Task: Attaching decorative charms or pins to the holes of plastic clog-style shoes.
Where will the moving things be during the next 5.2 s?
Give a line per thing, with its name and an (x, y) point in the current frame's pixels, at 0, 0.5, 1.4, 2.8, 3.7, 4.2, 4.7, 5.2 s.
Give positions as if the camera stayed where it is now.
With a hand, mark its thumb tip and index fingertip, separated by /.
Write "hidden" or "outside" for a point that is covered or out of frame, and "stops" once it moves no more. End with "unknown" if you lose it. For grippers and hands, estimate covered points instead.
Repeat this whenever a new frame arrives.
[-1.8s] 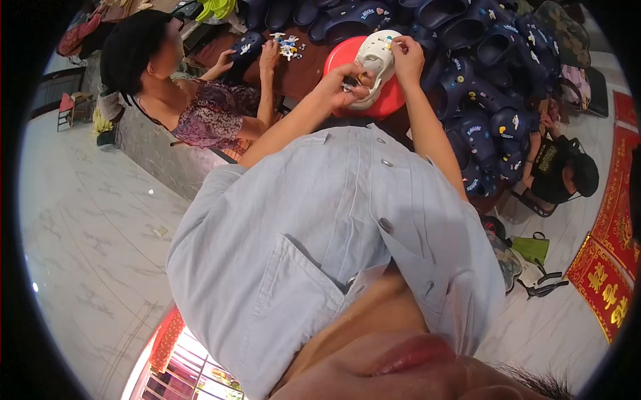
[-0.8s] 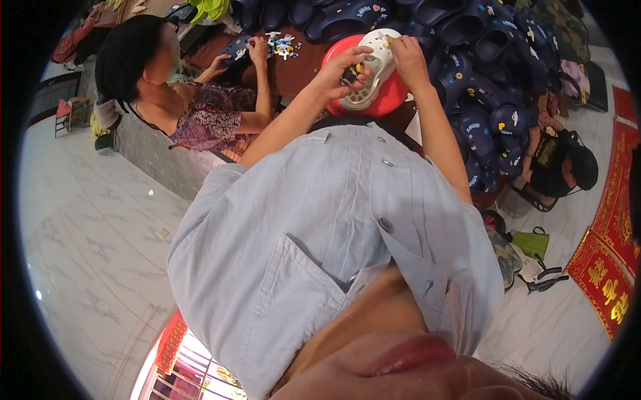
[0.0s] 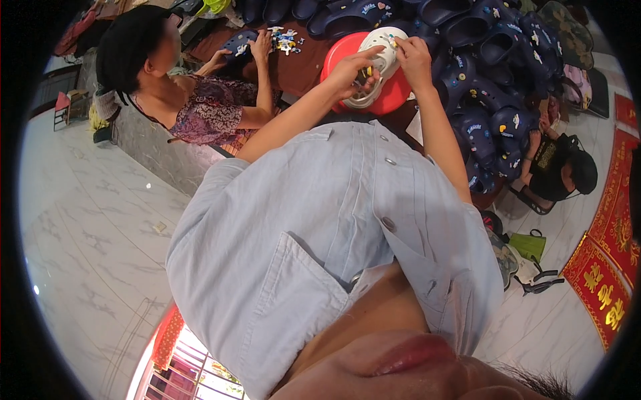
handful of colorful charms: (365, 76) (365, 76) (364, 75) (362, 74) (344, 69) (354, 66) (362, 80) (366, 86)
white, blue and yellow charm: (393, 42) (388, 42) (389, 40) (395, 39) (422, 92) hidden hidden hidden
left hand: (372, 64)/(383, 51) (372, 64)/(383, 51) (372, 62)/(383, 49) (369, 63)/(380, 49) (343, 50)/(358, 50) (344, 43)/(371, 40) (362, 56)/(375, 62) (374, 63)/(388, 71)
right hand: (400, 49)/(397, 40) (395, 53)/(392, 46) (387, 45)/(393, 35) (387, 44)/(395, 34) (421, 95)/(424, 92) (435, 75)/(440, 70) (376, 83)/(371, 70) (385, 77)/(381, 69)

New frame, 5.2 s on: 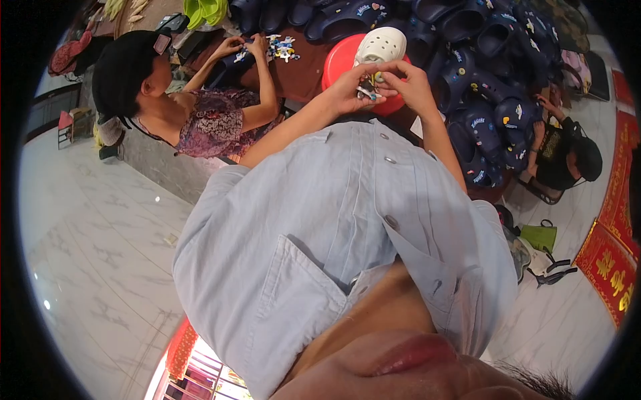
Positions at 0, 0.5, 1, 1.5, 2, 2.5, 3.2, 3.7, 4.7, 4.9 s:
yellow charm: (379, 77) (392, 43) (386, 41) stops
left hand: (373, 65)/(387, 72) (373, 67)/(386, 59) (371, 70)/(385, 57) (370, 70)/(385, 57) (371, 71)/(387, 57) (373, 72)/(390, 58) (376, 70)/(389, 58) (374, 70)/(386, 56) stops
right hand: (384, 78)/(380, 70) (397, 42)/(398, 40) (394, 41)/(398, 41) (389, 46)/(391, 42) (393, 44)/(393, 38) (389, 47)/(388, 41) (394, 52)/(391, 44) (395, 47)/(390, 40) (385, 46)/(385, 27) (385, 45)/(387, 27)

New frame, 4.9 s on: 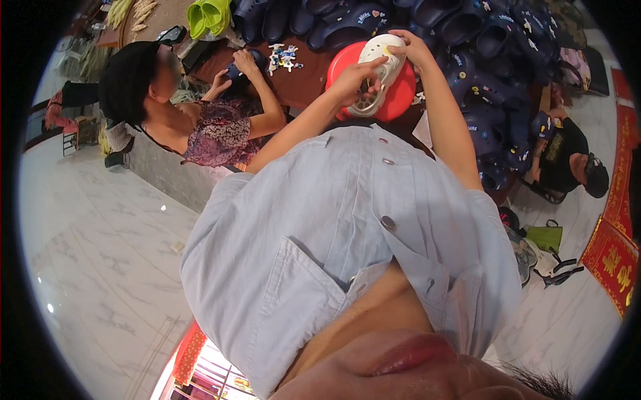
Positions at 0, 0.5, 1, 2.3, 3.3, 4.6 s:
white clog: (380, 70) (379, 70) (376, 68) (376, 68) (367, 78) (370, 78)
handful of colorful charms: (365, 86) (363, 84) (353, 76) (364, 88) hidden hidden
green and black charm: hidden hidden hidden (376, 63) (380, 44) (374, 49)
left hand: (374, 75)/(385, 62) (374, 74)/(386, 62) (345, 52)/(371, 48) (362, 62)/(381, 65) (376, 68)/(374, 60) (374, 67)/(370, 66)
right hand: (386, 52)/(388, 34) (404, 43)/(403, 37) (396, 59)/(396, 54) (384, 68)/(383, 63) (383, 45)/(382, 41) (382, 55)/(380, 50)

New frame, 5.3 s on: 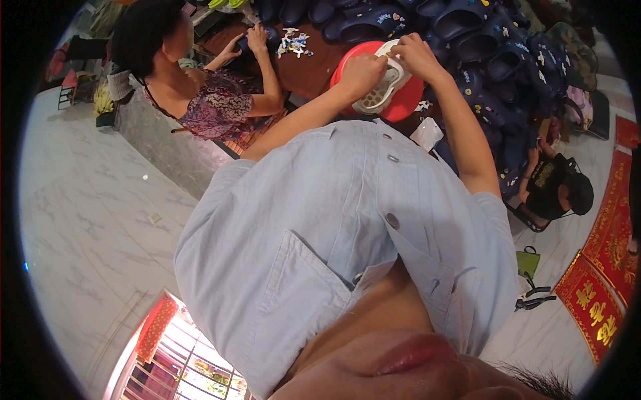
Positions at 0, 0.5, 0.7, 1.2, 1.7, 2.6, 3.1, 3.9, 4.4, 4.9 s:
white clog: (386, 77) (387, 78) (387, 79) (387, 79) (385, 75) (379, 75) (382, 73) (398, 66) stops
handful of colorful charms: hidden hidden hidden hidden hidden hidden hidden (376, 88) (385, 100) (372, 107)
left hand: (384, 69)/(383, 63) (384, 68)/(379, 63) (383, 68)/(379, 63) (383, 68)/(380, 61) (381, 68)/(377, 62) (378, 67)/(373, 58) (378, 66)/(373, 59) (384, 67)/(392, 79) (391, 80)/(396, 89) (378, 93)/(378, 102)
right hand: (398, 60)/(392, 55) (397, 54)/(394, 49) (391, 49)/(393, 47) (387, 49)/(389, 41) (406, 46)/(415, 46) (395, 45)/(406, 41) (407, 50)/(407, 50) (428, 95)/(429, 93) (406, 106)/(411, 102) (399, 111)/(402, 96)

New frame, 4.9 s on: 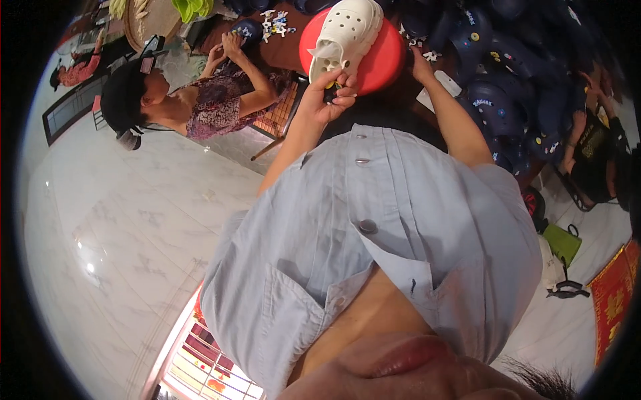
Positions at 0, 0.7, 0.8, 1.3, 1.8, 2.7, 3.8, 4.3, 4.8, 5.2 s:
white clog: (344, 38) (344, 38) (344, 38) (344, 38) (344, 44) (358, 30) (357, 29) (360, 30) (359, 33) (356, 34)
handful of colorful charms: (334, 88) (335, 90) (335, 89) (324, 79) (333, 71) hidden hidden hidden hidden hidden
bright blue charm: hidden hidden hidden hidden (415, 12) (377, 5) (367, 9) (373, 3) (371, 3) (370, 8)
left hand: (337, 71)/(339, 80) (338, 74)/(350, 75) (341, 73)/(352, 75) (332, 63)/(344, 63) (340, 55)/(351, 54) (365, 53)/(362, 22) (364, 53)/(361, 21) (363, 52)/(361, 21) (365, 53)/(365, 23) (366, 54)/(366, 24)
right hand: (413, 64)/(413, 47) (414, 63)/(413, 58) (416, 62)/(417, 57) (435, 48)/(442, 42) (423, 16)/(417, 4) (378, 4)/(380, 0) (378, 14)/(375, 10) (393, 19)/(387, 1) (376, 8)/(375, 2) (377, 16)/(374, 11)

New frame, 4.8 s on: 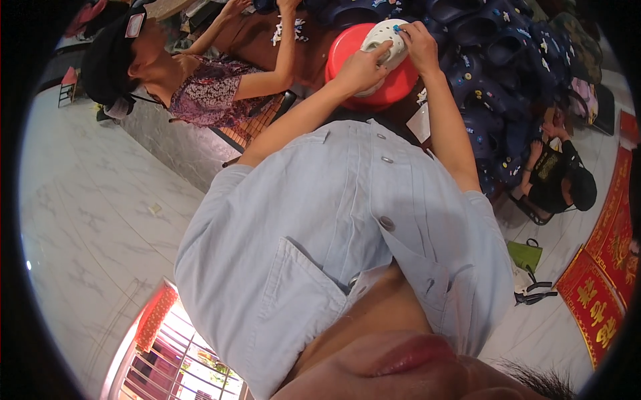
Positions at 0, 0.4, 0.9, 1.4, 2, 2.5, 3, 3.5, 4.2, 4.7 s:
right hand: (401, 34)/(401, 29) (401, 40)/(400, 36) (397, 38)/(395, 35) (397, 34)/(401, 26) (394, 33)/(394, 21) (397, 35)/(400, 28) (399, 35)/(398, 28) (402, 34)/(402, 30) (399, 42)/(395, 34) (410, 46)/(401, 29)

